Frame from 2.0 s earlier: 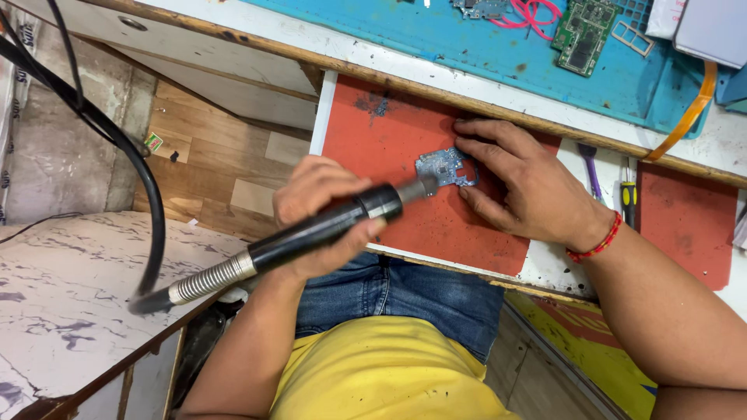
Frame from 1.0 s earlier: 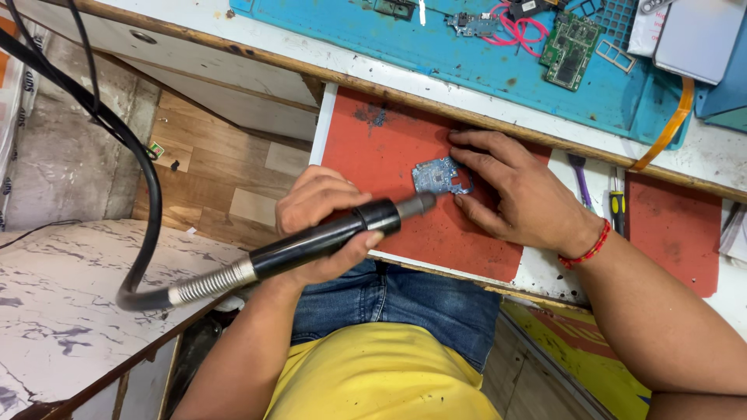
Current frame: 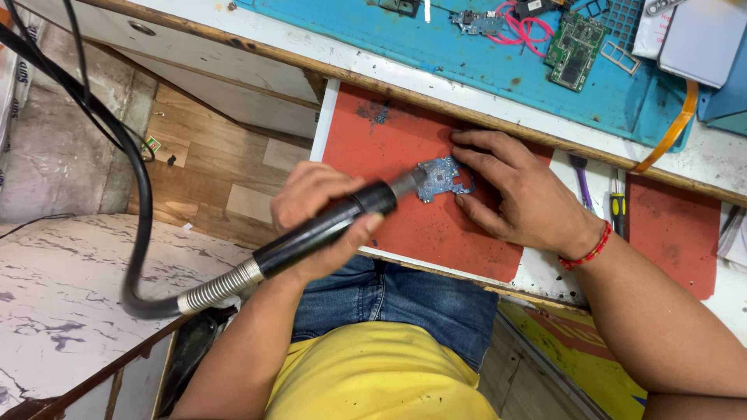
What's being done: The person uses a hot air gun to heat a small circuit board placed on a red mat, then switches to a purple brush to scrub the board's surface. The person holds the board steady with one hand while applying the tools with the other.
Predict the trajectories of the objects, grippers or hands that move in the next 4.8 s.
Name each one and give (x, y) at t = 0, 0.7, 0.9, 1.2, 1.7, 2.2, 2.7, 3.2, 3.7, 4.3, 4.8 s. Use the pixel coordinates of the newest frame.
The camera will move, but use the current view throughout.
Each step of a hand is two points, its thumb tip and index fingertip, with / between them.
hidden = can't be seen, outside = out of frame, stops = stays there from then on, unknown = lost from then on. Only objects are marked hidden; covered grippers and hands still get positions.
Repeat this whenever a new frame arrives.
black hot air gun: (326, 228) (325, 235) (324, 240) (318, 226) (314, 223) (312, 233) (310, 231) (316, 232) (322, 233) (322, 233) (312, 223)
left hand: (380, 224)/(363, 193) (377, 226)/(361, 195) (378, 230)/(361, 198) (376, 221)/(357, 195) (373, 215)/(356, 192) (372, 229)/(356, 201) (364, 221)/(353, 196) (371, 223)/(359, 194) (378, 228)/(363, 195) (378, 229)/(362, 195) (369, 219)/(351, 191)

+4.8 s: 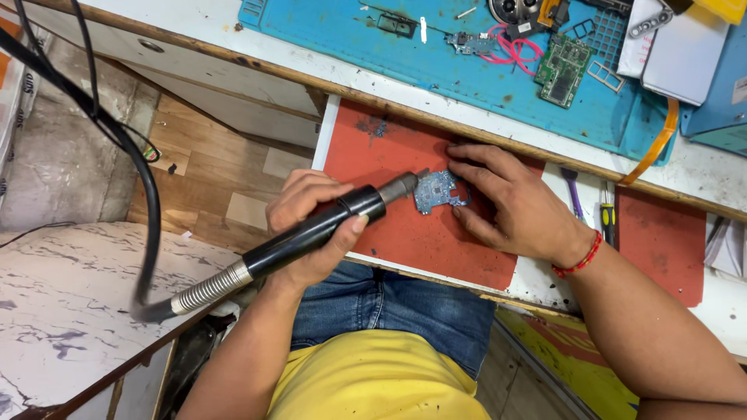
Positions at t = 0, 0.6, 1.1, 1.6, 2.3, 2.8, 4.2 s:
black hot air gun: (315, 232) (324, 248) (322, 245) (329, 247) (326, 235) (331, 243) (302, 232)
left hand: (370, 229)/(354, 201) (375, 236)/(360, 207) (374, 233)/(359, 204) (382, 239)/(364, 205) (381, 230)/(365, 197) (382, 240)/(368, 204) (351, 232)/(349, 200)

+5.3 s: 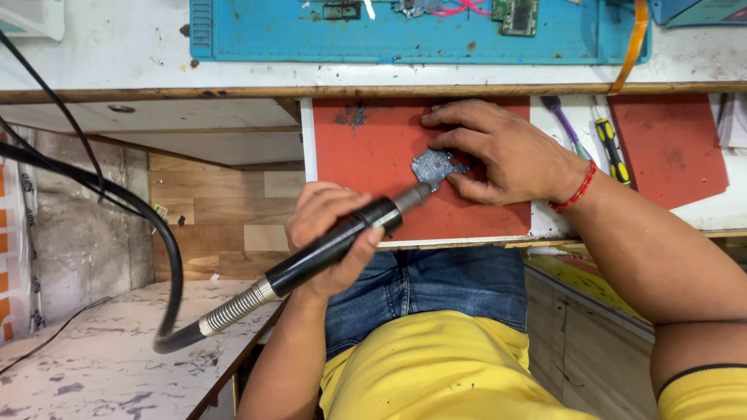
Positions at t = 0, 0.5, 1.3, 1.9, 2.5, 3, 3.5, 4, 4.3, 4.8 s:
black hot air gun: (335, 245) (330, 238) (329, 236) (331, 242) (325, 237) (322, 239) (326, 240) (325, 237) (325, 229) (326, 235)

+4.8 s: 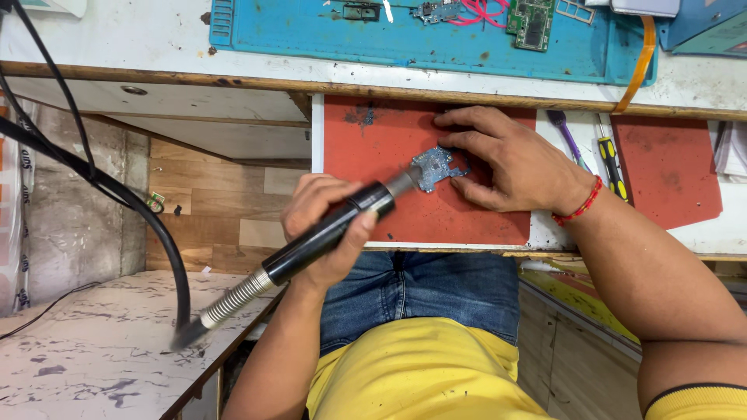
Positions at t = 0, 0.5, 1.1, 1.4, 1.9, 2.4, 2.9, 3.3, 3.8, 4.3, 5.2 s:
right hand: (462, 185)/(443, 140) (460, 188)/(442, 142) (455, 187)/(441, 140) (454, 189)/(439, 142) (455, 192)/(437, 146) (446, 193)/(437, 141) (460, 185)/(440, 136) (460, 179)/(441, 135) (461, 182)/(441, 139) (456, 188)/(437, 146) (463, 188)/(441, 143)

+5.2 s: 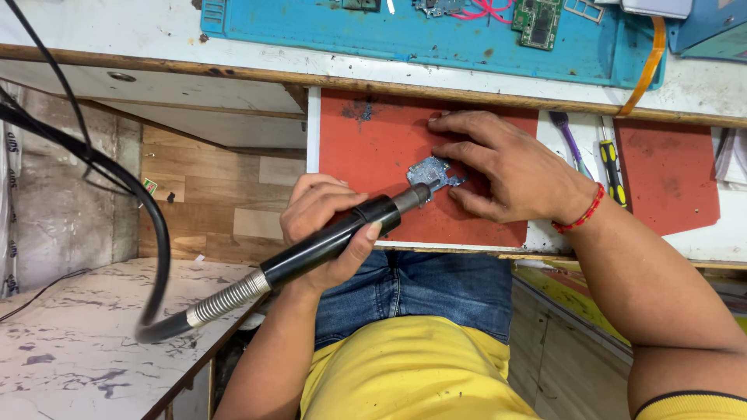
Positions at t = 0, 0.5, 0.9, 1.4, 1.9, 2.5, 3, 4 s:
black hot air gun: (331, 241) (331, 244) (322, 238) (314, 233) (349, 238) (186, 113) outside hidden
small blue circuit board: (431, 174) (428, 171) (434, 176) (428, 171) (408, 184) (408, 184) (408, 184) (455, 173)
purple brush: (573, 146) (573, 146) (573, 146) (573, 146) (573, 146) (573, 146) (573, 146) (603, 142)
left hand: (371, 220)/(354, 196) (370, 221)/(355, 198) (373, 221)/(357, 200) (364, 215)/(347, 192) (402, 224)/(370, 190) (141, 149)/(160, 118) outside (446, 199)/(430, 158)
right hand: (458, 191)/(438, 146) (455, 191)/(440, 144) (457, 192)/(441, 145) (454, 189)/(441, 142) (426, 223)/(414, 161) (440, 169)/(503, 89) (454, 162)/(499, 95) (608, 175)/(627, 160)

